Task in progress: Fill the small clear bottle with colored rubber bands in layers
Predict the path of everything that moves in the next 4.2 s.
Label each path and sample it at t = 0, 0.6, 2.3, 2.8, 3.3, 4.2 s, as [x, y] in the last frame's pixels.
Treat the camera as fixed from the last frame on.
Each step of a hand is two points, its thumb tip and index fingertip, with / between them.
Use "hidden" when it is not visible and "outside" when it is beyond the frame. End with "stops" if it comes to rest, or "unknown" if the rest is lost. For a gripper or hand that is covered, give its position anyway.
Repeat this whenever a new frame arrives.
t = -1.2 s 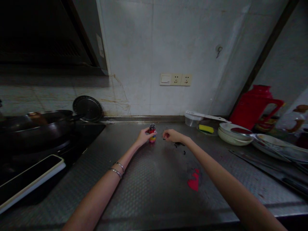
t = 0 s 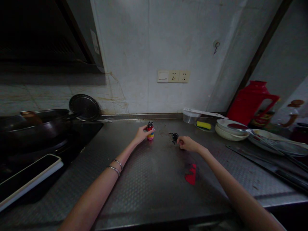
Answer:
right hand: [182, 146]/[177, 144] [181, 145]/[178, 144] [152, 120]/[149, 120] [150, 116]/[150, 120] [177, 143]/[176, 135] [175, 135]/[176, 135]

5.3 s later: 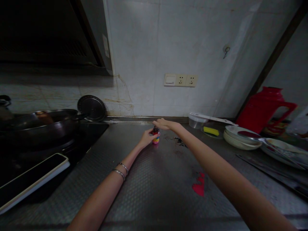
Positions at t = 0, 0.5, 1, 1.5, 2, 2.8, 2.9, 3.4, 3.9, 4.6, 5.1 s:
bunch of black rubber bands: [180, 141] [180, 141] [180, 141] [181, 140] [181, 141] [180, 137] [177, 132] [155, 125] [156, 126] [156, 126] hidden

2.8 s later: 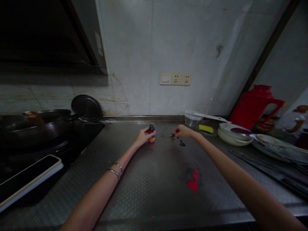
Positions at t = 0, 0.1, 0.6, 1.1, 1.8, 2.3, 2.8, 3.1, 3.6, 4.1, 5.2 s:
bunch of black rubber bands: [175, 135] [171, 130] [150, 123] [151, 125] [151, 125] hidden hidden hidden hidden hidden hidden
right hand: [177, 135]/[174, 136] [174, 131]/[171, 131] [153, 123]/[150, 122] [150, 120]/[153, 125] [151, 119]/[152, 124] [171, 129]/[169, 129] [175, 136]/[172, 136] [176, 139]/[172, 139] [175, 141]/[171, 140] [173, 142]/[171, 142] unknown

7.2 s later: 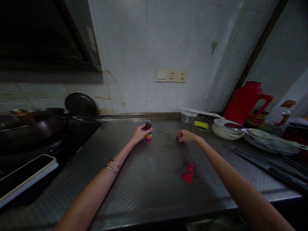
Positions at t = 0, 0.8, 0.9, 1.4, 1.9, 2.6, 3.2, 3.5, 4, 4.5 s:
small clear bottle of colored rubber bands: [149, 132] [148, 132] [149, 132] [149, 132] [148, 131] [148, 132] [147, 129] [144, 126] [146, 128] [148, 130]
pink bottle cap: hidden hidden hidden hidden hidden hidden hidden [150, 132] [153, 130] [159, 139]
small bunch of black rubber bands: [178, 139] [178, 137] [177, 137] [176, 137] [164, 124] [147, 122] hidden hidden hidden hidden
left hand: [152, 131]/[151, 127] [151, 131]/[151, 127] [151, 131]/[151, 127] [151, 131]/[151, 127] [151, 131]/[151, 127] [151, 131]/[151, 127] [149, 128]/[149, 124] [146, 124]/[146, 121] [149, 127]/[148, 124] [151, 129]/[150, 126]
right hand: [180, 141]/[177, 138] [177, 136]/[177, 136] [177, 137]/[177, 136] [177, 139]/[175, 137] [166, 125]/[164, 123] [149, 120]/[148, 121] [155, 126]/[152, 122] [150, 132]/[146, 128] [153, 133]/[152, 131] [159, 141]/[157, 138]

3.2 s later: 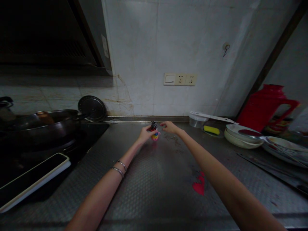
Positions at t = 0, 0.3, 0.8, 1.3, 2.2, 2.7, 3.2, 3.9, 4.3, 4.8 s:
pink bottle cap: hidden [157, 135] [161, 134] [167, 143] stops
right hand: [163, 129]/[159, 126] [157, 136]/[153, 132] [160, 136]/[159, 134] [167, 145]/[165, 142] [157, 122]/[157, 126] [157, 120]/[157, 126] [156, 122]/[156, 128] [160, 119]/[158, 124] [158, 119]/[159, 124] [157, 121]/[156, 127]

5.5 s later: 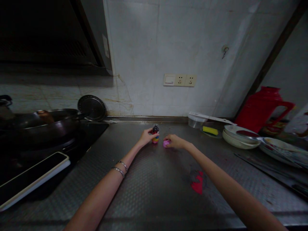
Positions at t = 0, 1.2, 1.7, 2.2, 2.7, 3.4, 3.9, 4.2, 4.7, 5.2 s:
pink bottle cap: [167, 144] [156, 124] stops
right hand: [167, 146]/[163, 141] [157, 126]/[152, 119] [166, 118]/[160, 118] [156, 127]/[157, 118] [159, 124]/[160, 117] [168, 118]/[163, 117] [167, 118]/[162, 117] stops

